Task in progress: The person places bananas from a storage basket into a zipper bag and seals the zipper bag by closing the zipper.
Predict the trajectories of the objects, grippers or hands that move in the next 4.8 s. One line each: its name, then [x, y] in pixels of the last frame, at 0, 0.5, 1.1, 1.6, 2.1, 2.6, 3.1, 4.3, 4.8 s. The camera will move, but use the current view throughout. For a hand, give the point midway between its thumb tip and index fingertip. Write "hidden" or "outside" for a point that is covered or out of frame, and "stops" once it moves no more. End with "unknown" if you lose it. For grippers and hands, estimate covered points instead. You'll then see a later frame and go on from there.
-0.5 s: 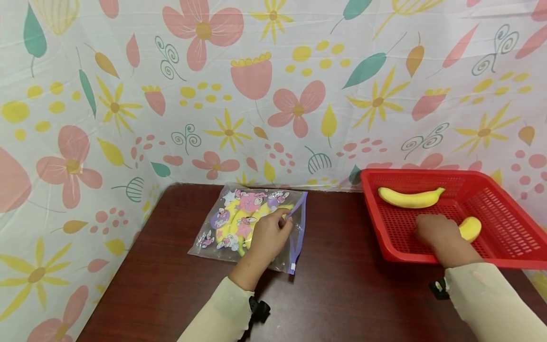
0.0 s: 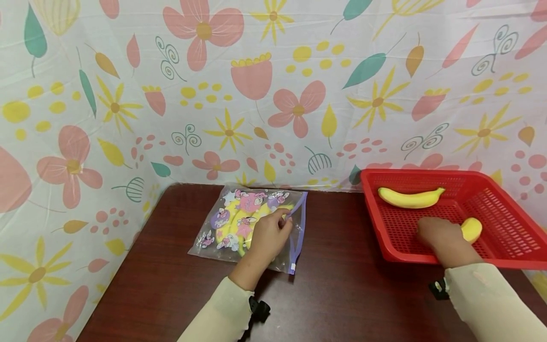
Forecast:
yellow banana: hidden hidden [466, 240] [469, 243] [467, 236] [405, 196] [404, 194] [359, 203] [339, 208]

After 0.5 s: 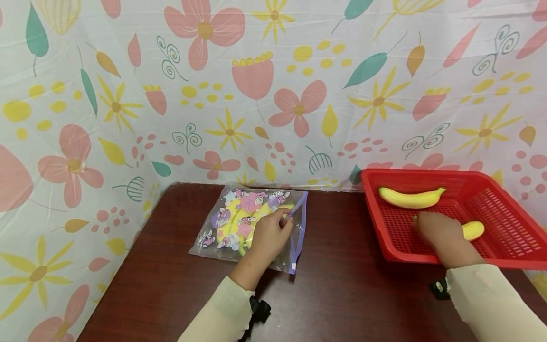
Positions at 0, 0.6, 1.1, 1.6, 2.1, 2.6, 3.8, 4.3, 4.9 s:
yellow banana: hidden [467, 239] [470, 243] [468, 235] [406, 195] [405, 194] [360, 202] [341, 207] [329, 215]

